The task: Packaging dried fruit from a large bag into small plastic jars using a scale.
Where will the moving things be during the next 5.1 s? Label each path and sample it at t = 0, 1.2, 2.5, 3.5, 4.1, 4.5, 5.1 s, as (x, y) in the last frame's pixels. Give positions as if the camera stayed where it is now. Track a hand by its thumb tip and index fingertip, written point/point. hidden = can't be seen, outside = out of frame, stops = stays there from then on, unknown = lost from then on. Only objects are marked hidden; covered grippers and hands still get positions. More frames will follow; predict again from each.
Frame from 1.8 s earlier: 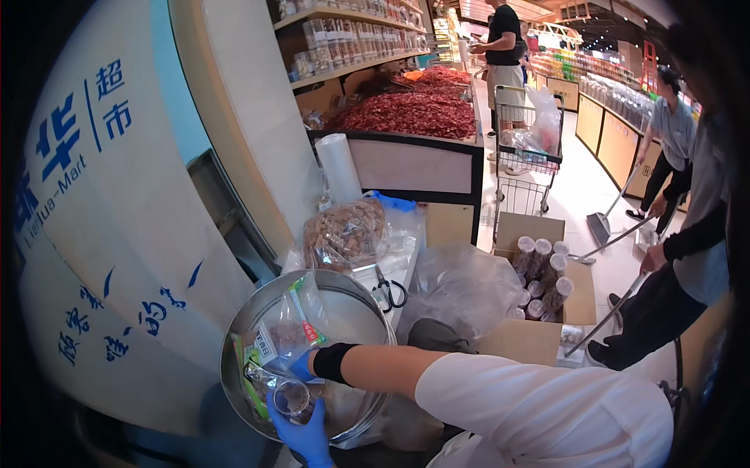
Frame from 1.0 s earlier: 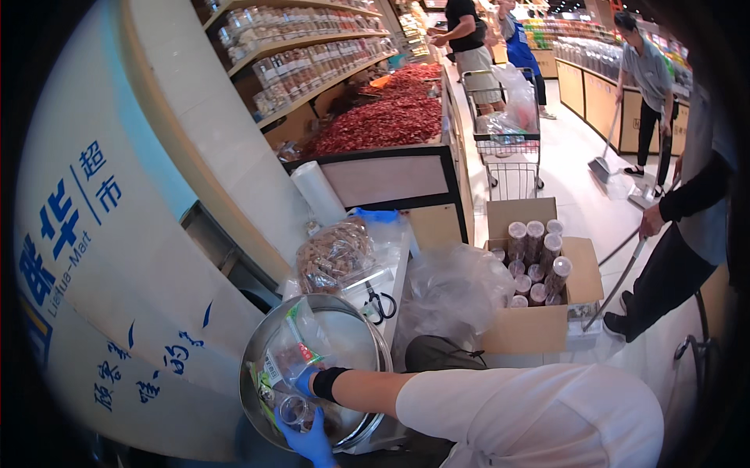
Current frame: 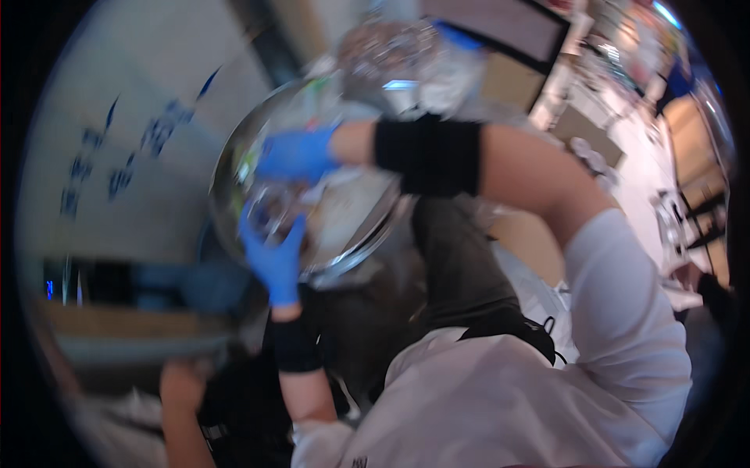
clear plastic jar: (273, 213) (271, 231) (281, 218) (292, 183) (298, 190) (298, 171) (321, 233)
left hand: (299, 215)/(258, 199) (303, 223)/(254, 209) (301, 222)/(262, 206) (308, 224)/(260, 204) (315, 230)/(266, 203) (315, 230)/(270, 202) (238, 259)/(271, 204)
right hand: (278, 186)/(271, 175) (237, 225)/(244, 217) (268, 234)/(281, 222) (269, 140)/(300, 140) (270, 139)/(305, 140) (266, 112)/(308, 118) (314, 186)/(371, 193)

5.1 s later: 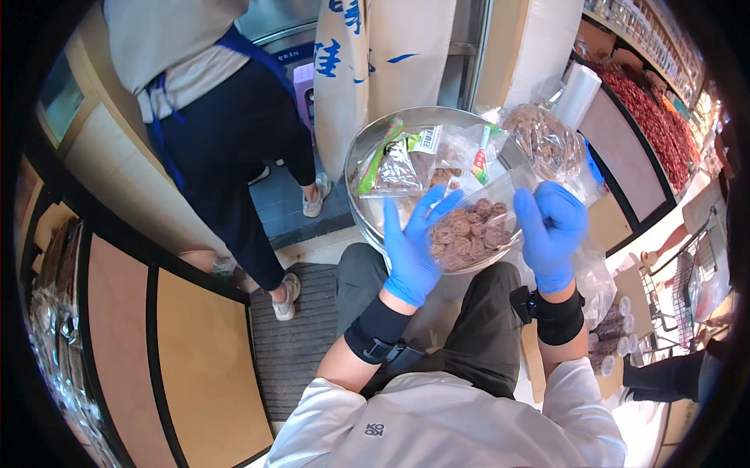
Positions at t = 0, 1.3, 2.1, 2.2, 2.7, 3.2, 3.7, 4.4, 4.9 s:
clear plastic jar: (480, 226) (519, 276) (531, 296) (544, 297) (531, 304) (528, 290) (521, 283) (551, 281) (531, 268)
left hand: (387, 195)/(443, 181) (456, 238)/(499, 240) (480, 250)/(520, 259) (479, 250)/(523, 258) (490, 253)/(530, 267) (487, 260)/(519, 271) (474, 243)/(516, 250) (484, 257)/(515, 250) (515, 298)/(502, 242)
right hand: (513, 193)/(542, 224) (549, 276)/(568, 297) (564, 291)/(574, 308) (577, 295)/(583, 311) (566, 289)/(575, 307) (559, 289)/(565, 295) (542, 292)/(552, 299) (580, 287)/(590, 307) (524, 280)/(538, 283)

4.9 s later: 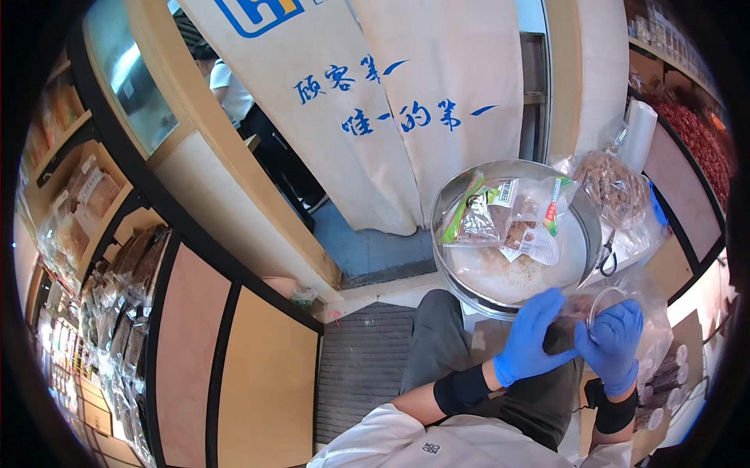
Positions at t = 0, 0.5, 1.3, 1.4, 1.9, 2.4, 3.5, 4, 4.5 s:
clear plastic jar: (588, 314) (570, 331) (563, 339) (560, 339) (538, 261) (513, 236) (499, 253) stops
left hand: (572, 344)/(564, 289) (548, 362)/(553, 301) (560, 365)/(563, 317) (558, 364)/(561, 311) (561, 275)/(537, 218) (526, 240)/(507, 191) (518, 236)/(515, 222) (498, 232)/(495, 224) (509, 262)/(516, 249)
right hand: (581, 326)/(592, 328) (585, 336)/(601, 332) (568, 354)/(568, 347) (583, 351)/(582, 346) (567, 287)/(556, 264) (560, 262)/(549, 258) (551, 271)/(546, 272) stops

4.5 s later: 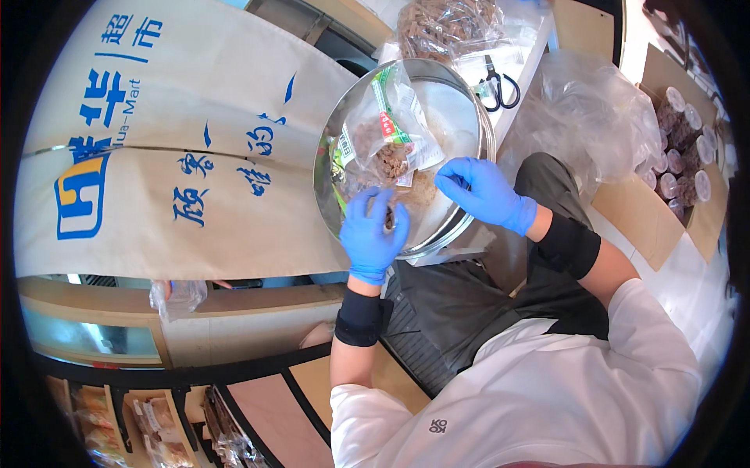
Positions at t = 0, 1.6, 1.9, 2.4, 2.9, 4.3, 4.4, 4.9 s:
clear plastic jar: (381, 211) (372, 201) (380, 205) (387, 199) (389, 190) (378, 197) (373, 186) (376, 215)
left hand: (395, 203)/(387, 190) (371, 204)/(364, 184) (385, 199)/(380, 179) (393, 187)/(388, 165) (389, 178)/(385, 166) (391, 190)/(373, 197) (388, 182)/(373, 192) (394, 212)/(384, 226)
right hand: (440, 180)/(443, 180) (439, 192)/(436, 188) (438, 195)/(437, 190) (439, 198)/(444, 197) (432, 202)/(435, 198) (444, 217)/(449, 213) (450, 205)/(456, 203) (440, 212)/(447, 211)

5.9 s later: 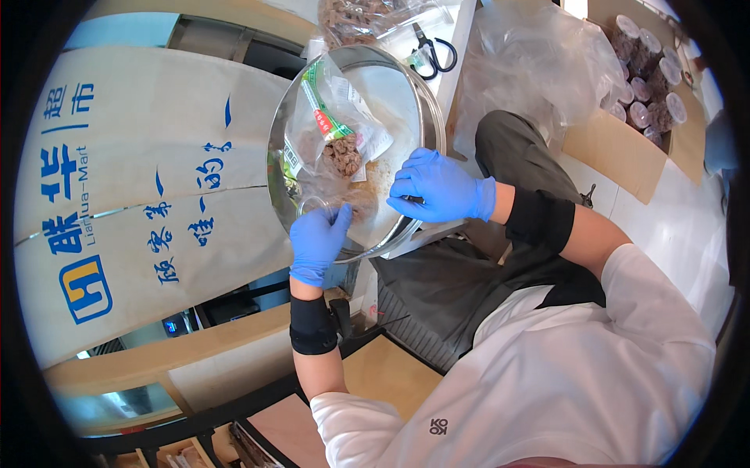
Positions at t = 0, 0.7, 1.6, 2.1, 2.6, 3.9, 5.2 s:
left hand: (350, 203)/(340, 220) (327, 182)/(326, 208) (333, 182)/(313, 188) (343, 194)/(288, 196) (351, 182)/(298, 182) (353, 180)/(304, 176) (347, 185)/(301, 183)
right hand: (398, 201)/(405, 196) (395, 204)/(405, 199) (375, 166)/(369, 162) (342, 123)/(347, 127) (352, 128)/(350, 119) (360, 150)/(366, 140) (330, 166)/(349, 160)

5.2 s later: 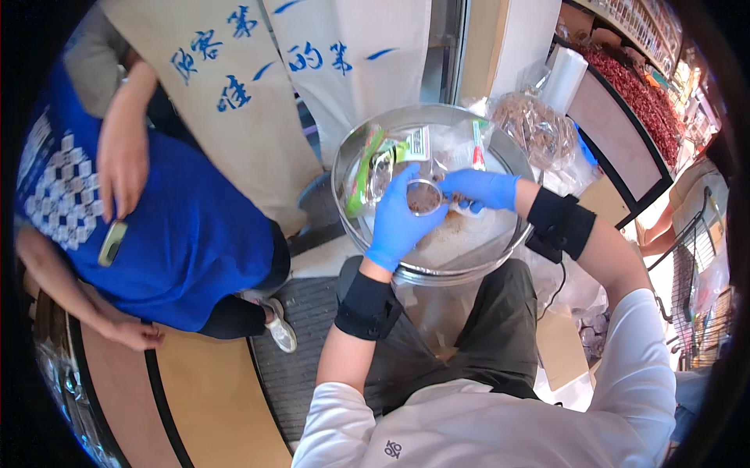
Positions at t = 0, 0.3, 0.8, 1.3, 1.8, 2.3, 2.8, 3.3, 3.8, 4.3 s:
handful of brown dried fruit: (451, 198) (433, 169) hidden hidden hidden hidden hidden hidden hidden hidden
handful of brown dried fruit: hidden hidden hidden hidden hidden hidden hidden hidden (462, 190) (438, 163)
left hand: (444, 206)/(414, 164) (444, 206)/(413, 162) (450, 204)/(403, 150) (448, 204)/(407, 156) (445, 204)/(419, 169) (448, 204)/(423, 168) (453, 205)/(427, 167) (452, 205)/(426, 168) (451, 203)/(424, 167) (450, 205)/(420, 164)
right hand: (436, 180)/(442, 191) (425, 169)/(433, 182) (403, 161)/(403, 164) (417, 161)/(409, 167) (445, 193)/(449, 190) (439, 207)/(438, 182) (435, 201)/(434, 194) (432, 199)/(424, 189) (452, 201)/(449, 187) (429, 175)/(426, 172)

